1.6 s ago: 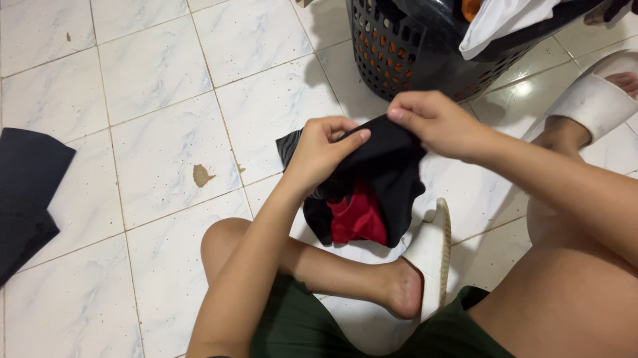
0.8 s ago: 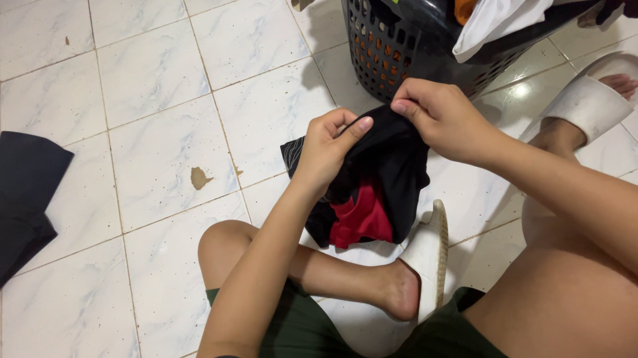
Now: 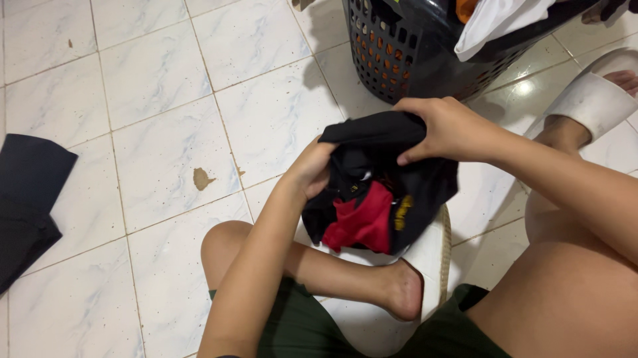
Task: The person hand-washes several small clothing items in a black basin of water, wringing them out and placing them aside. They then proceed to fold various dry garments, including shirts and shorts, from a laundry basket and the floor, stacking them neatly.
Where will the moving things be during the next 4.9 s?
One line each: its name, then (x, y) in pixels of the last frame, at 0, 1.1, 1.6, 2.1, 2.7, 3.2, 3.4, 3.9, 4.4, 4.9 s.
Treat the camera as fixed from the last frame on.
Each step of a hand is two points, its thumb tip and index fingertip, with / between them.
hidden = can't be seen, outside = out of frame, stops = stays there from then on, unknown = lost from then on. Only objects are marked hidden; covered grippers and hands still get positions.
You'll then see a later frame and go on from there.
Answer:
black and red jersey with white stripes: (381, 184) (381, 189) (390, 179) (374, 168) (387, 146) (370, 122) (357, 169) (354, 150) (384, 111) (330, 137)
left hand: (346, 137)/(360, 136) (350, 137)/(357, 134) (370, 146)/(369, 139) (326, 108)/(369, 103) (358, 164)/(350, 140) (338, 122)/(351, 122) (329, 110)/(359, 108) (299, 91)/(340, 89) (192, 99)/(214, 93) (106, 75)/(132, 49)
right hand: (402, 157)/(397, 119) (411, 175)/(393, 144) (413, 108)/(403, 114) (407, 110)/(405, 88) (505, 47)/(507, 30) (488, 57)/(503, 10) (416, 121)/(402, 109) (406, 116)/(400, 115) unknown

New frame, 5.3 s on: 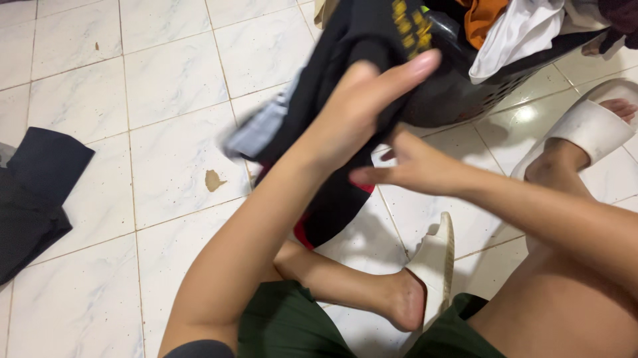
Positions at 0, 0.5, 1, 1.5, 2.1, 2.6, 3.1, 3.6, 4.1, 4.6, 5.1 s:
black and red jersey with white stripes: (334, 109) (375, 109) (360, 141) (362, 148) (336, 192) (362, 179) (371, 182) (372, 157) (333, 193) (185, 244) outside
left hand: (411, 71)/(416, 90) (281, 90)/(259, 99) (308, 53)/(313, 71) (338, 40)/outside (387, 140)/(406, 105) (351, 224)/(334, 159) (337, 181)/(340, 162) (341, 165)/(351, 154) (320, 205)/(318, 189) (167, 296)/(159, 280) outside
right hand: (363, 171)/(361, 124) (560, 62)/(541, 54) (474, 92)/(467, 74) (362, 181)/(350, 171) (356, 156)/(351, 140) (456, 168)/(449, 150) (442, 179)/(429, 152) (390, 167)/(383, 151) (331, 195)/(336, 165) (177, 253)/(161, 226) outside

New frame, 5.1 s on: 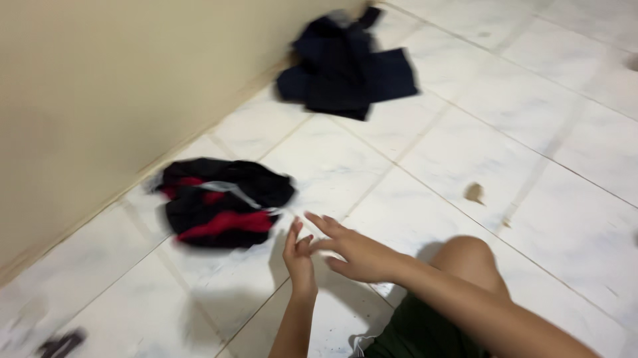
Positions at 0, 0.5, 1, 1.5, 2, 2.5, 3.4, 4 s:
left hand: (305, 236)/(300, 218) (472, 251)/(484, 252) (524, 303)/(533, 305) (585, 337)/(593, 330) outside outside outside outside
right hand: (335, 262)/(311, 249) outside outside outside outside outside outside outside

